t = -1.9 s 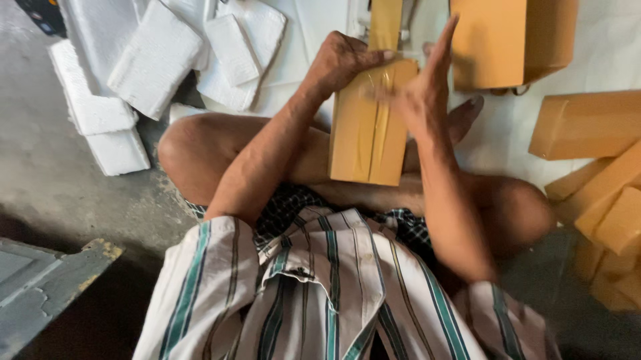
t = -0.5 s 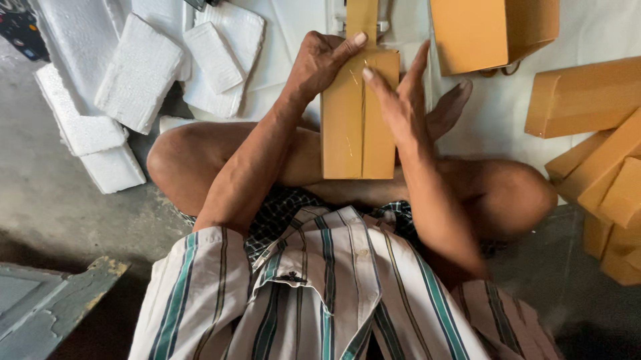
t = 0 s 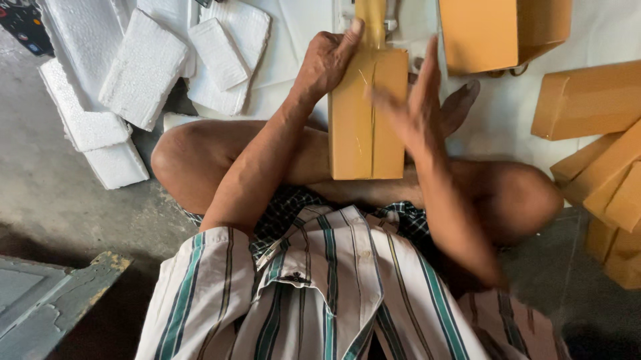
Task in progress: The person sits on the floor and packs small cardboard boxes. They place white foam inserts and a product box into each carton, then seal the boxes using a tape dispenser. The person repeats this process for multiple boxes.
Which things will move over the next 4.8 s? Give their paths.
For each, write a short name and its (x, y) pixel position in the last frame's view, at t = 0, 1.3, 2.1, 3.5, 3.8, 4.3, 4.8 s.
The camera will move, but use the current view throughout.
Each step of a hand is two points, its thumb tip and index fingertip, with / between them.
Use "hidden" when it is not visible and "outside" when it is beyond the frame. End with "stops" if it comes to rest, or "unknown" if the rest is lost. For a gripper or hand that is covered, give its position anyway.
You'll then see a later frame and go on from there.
small taped cardboard box: (368, 115) (368, 122) (375, 127) (375, 130) (378, 128) (377, 132) (395, 155)
strip of brown packing tape: (371, 35) (375, 31) (377, 35) (376, 33) (381, 33) (380, 45) (393, 146)
left hand: (359, 21)/(345, 66) (323, 3)/(378, 45) (385, 21)/(365, 55) (384, 10)/(367, 49) (390, 10)/(376, 42) (391, 24)/(380, 48) (406, 128)/(390, 141)
right hand: (369, 93)/(434, 46) (371, 78)/(375, 84) (373, 84)/(378, 76) (374, 93)/(373, 85) (378, 88)/(377, 80) (389, 95)/(386, 79) (380, 187)/(424, 132)

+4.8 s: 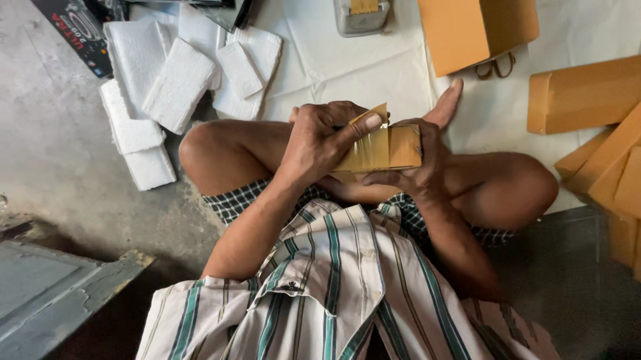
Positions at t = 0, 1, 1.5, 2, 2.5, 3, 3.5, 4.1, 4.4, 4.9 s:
small taped cardboard box: (379, 150) (375, 209) (389, 213) (381, 218) (387, 139) (380, 84) (369, 88) (371, 91) (363, 81) (355, 101)
strip of brown packing tape: (369, 138) (368, 201) (379, 191) hidden hidden hidden hidden hidden hidden hidden
left hand: (377, 119)/(368, 134) (380, 194)/(369, 179) (380, 224)/(388, 202) (369, 230)/(374, 194) (351, 178)/(370, 176) (316, 61)/(318, 65) (299, 52)/(324, 59) (312, 51)/(316, 69) (293, 47)/(320, 73) (306, 51)/(340, 70)
right hand: (366, 181)/(405, 127) (365, 222)/(405, 188) (374, 211)/(408, 191) (374, 217)/(391, 186) (434, 121)/(415, 104) (411, 102)/(425, 79) (420, 68)/(421, 67) (425, 72)/(425, 70) (419, 91)/(426, 69) (356, 146)/(387, 74)

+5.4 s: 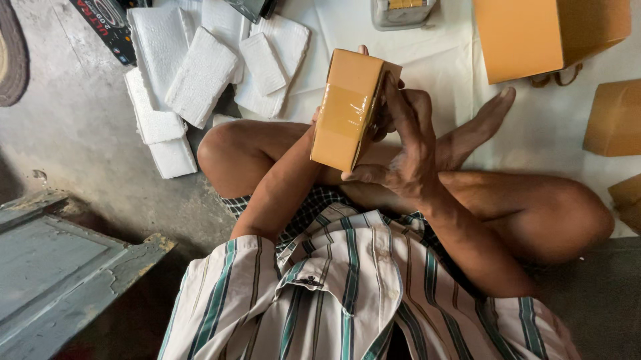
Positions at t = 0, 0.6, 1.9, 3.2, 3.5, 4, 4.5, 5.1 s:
small taped cardboard box: (353, 108) (390, 93) (388, 94) (398, 78) (398, 76) (390, 69) (385, 88) (387, 96)
left hand: (341, 51)/(388, 76) (323, 43)/(346, 76) (323, 43)/(343, 72) (317, 53)/(346, 60) (313, 51)/(346, 61) (329, 67)/(347, 40) (356, 83)/(357, 44) (347, 72)/(344, 28)
right hand: (345, 183)/(390, 77) (397, 118)/(421, 80) (421, 95)/(440, 91) (475, 90)/(466, 47) (412, 96)/(466, 52) (454, 76)/(428, 70) (452, 83)/(407, 77) (404, 94)/(422, 52)

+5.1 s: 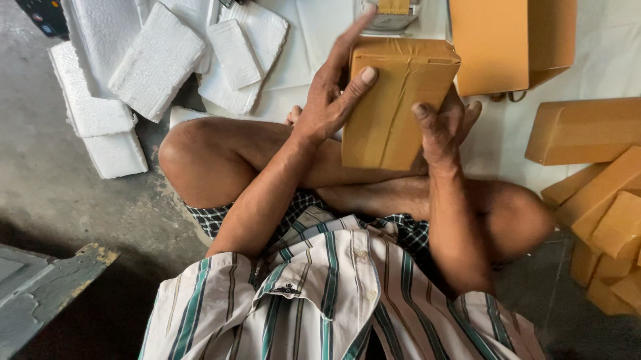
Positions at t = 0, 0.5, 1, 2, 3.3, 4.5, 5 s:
small taped cardboard box: (397, 103) (391, 129) (410, 117) (436, 86) (396, 169) (370, 156) (365, 142)
left hand: (369, 74)/(366, 28) (408, 95)/(377, 64) (388, 151)/(378, 84) (406, 143)/(418, 109) (388, 192)/(400, 106) (374, 102)/(355, 108) (349, 45)/(370, 24)
right hand: (412, 103)/(427, 63) (412, 118)/(435, 81) (425, 148)/(503, 89) (446, 117)/(489, 94) (411, 191)/(472, 100) (386, 111)/(379, 96) outside/(413, 5)

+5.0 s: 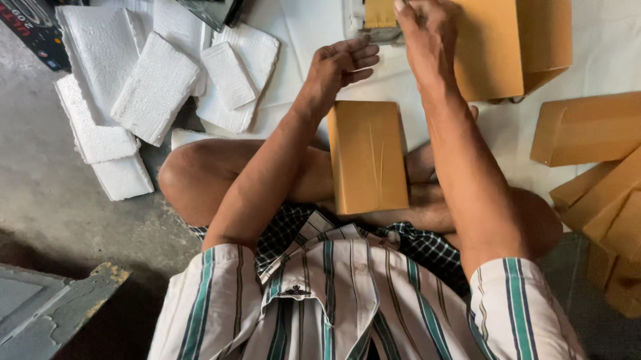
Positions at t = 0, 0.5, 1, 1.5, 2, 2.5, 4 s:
short piece of brown packing tape: (380, 14) (384, 13) (383, 42) (385, 51) (384, 55) (378, 87) (378, 105)
left hand: (348, 64)/(368, 43) (347, 71)/(367, 36) (341, 38)/(372, 36) (385, 32)/(387, 49) (392, 33)/(392, 48) (385, 64)/(367, 69) (363, 107)/(331, 92)
right hand: (400, 12)/(409, 22) (393, 5)/(396, 15) (382, 61)/(380, 67) (384, 70)/(394, 56) (384, 75)/(398, 58) (381, 92)/(398, 73) (399, 112)/(435, 74)

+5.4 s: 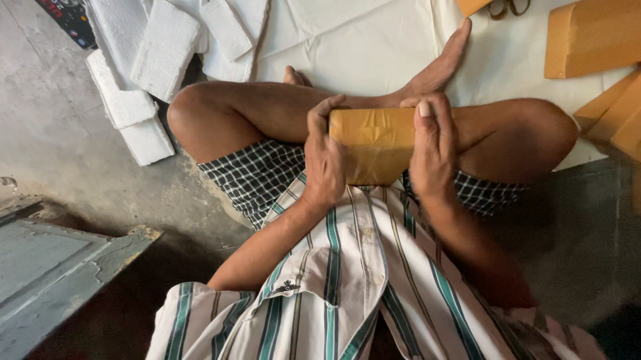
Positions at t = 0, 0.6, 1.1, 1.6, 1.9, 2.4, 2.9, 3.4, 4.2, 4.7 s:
small taped cardboard box: (374, 145) (384, 154) (357, 145) (352, 160) (359, 105) (359, 101) (349, 135) (385, 120) (374, 41) (368, 143)
left hand: (340, 141)/(337, 104) (392, 178)/(366, 129) (311, 112)/(323, 105) (392, 135)/(354, 94) (293, 32)/(304, 51) (287, 34)/(324, 68) (347, 93)/(384, 105) (361, 92)/(364, 61) (303, 40)/(331, 41) (348, 104)/(345, 52)
right hand: (427, 108)/(409, 109) (379, 127)/(385, 120) (374, 176)/(375, 131) (354, 176)/(370, 130) (411, 139)/(416, 88) (379, 165)/(392, 88) (363, 173)/(361, 87) (375, 92)/(376, 82) (414, 97)/(436, 4) (387, 93)/(377, 67)

